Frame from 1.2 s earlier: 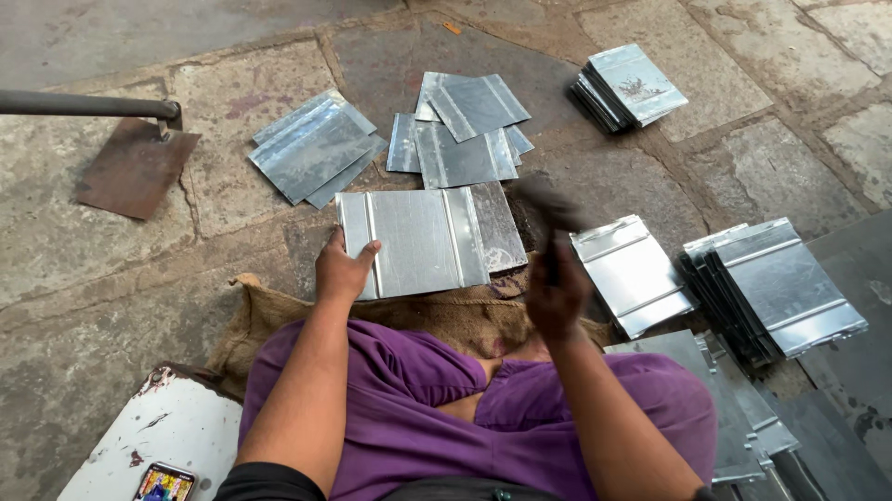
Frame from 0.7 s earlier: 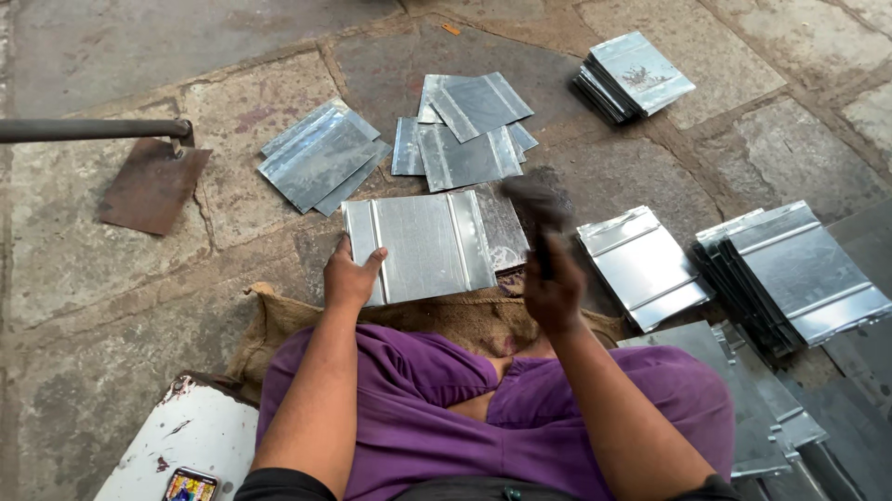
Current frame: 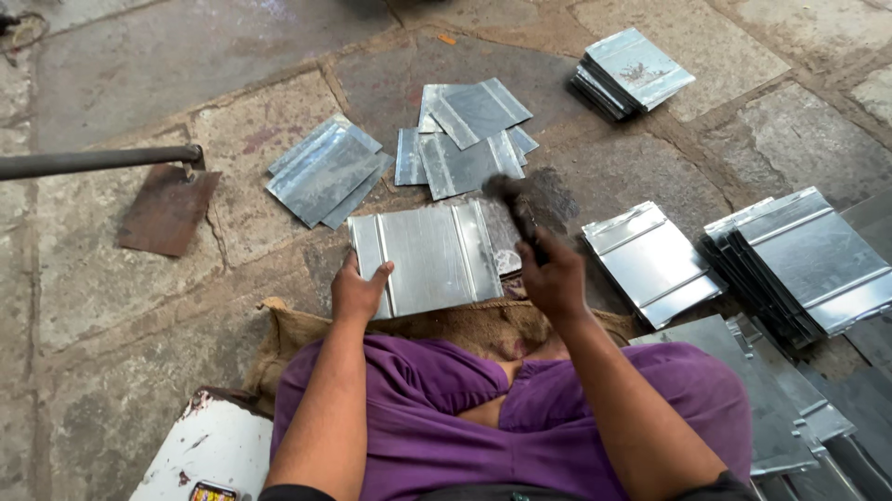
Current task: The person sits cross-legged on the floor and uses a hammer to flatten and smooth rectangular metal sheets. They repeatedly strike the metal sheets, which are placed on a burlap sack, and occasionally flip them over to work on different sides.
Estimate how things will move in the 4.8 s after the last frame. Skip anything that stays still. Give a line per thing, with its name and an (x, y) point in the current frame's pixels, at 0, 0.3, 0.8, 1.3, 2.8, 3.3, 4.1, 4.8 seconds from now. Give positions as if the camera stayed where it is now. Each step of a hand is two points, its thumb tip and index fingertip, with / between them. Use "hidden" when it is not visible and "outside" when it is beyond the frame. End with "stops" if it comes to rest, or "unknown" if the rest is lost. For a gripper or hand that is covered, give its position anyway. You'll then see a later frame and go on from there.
dark metal hammer: (519, 213) (528, 227) (507, 216) (498, 219) (663, 179) (551, 183) (671, 177) (788, 266)
ribbed rectangular metal sheet: (425, 259) (424, 261) (425, 262) (424, 265) (410, 232) (410, 232) (417, 233) (424, 240)
left hand: (392, 263)/(362, 253) (393, 265)/(364, 257) (393, 268)/(363, 258) (392, 270)/(357, 260) (383, 244)/(348, 250) (386, 243)/(352, 249) (393, 248)/(357, 250) (399, 249)/(359, 247)
right hand: (522, 246)/(526, 234) (524, 254)/(524, 242) (516, 251)/(522, 233) (510, 240)/(514, 231) (612, 252)/(617, 218) (558, 234)/(550, 240) (609, 247)/(615, 248) (694, 274)/(674, 259)

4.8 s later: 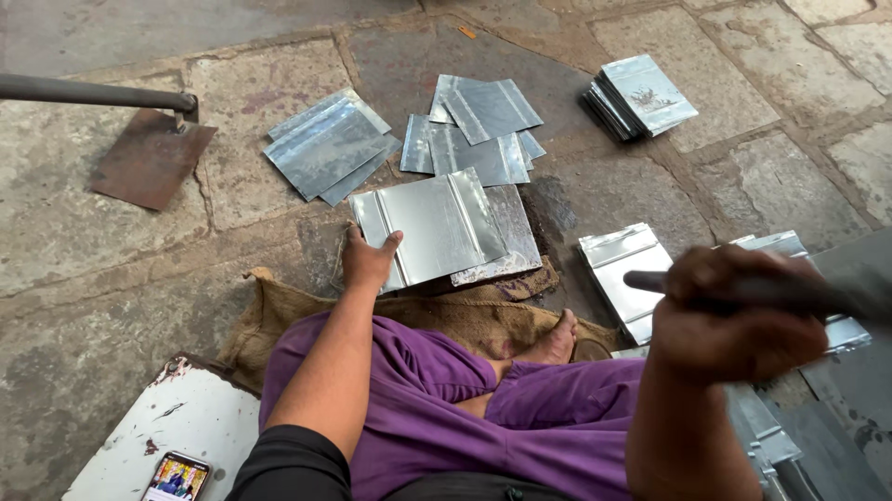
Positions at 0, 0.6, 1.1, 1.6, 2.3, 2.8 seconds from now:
dark metal hammer: (801, 296) (834, 249) (598, 195) (529, 236) (559, 205) (508, 245)
right hand: (714, 293)/(694, 278) (700, 283)/(677, 273) (594, 253)/(580, 262) (542, 276)/(536, 277) (577, 254)/(563, 260) (533, 275)/(530, 272)

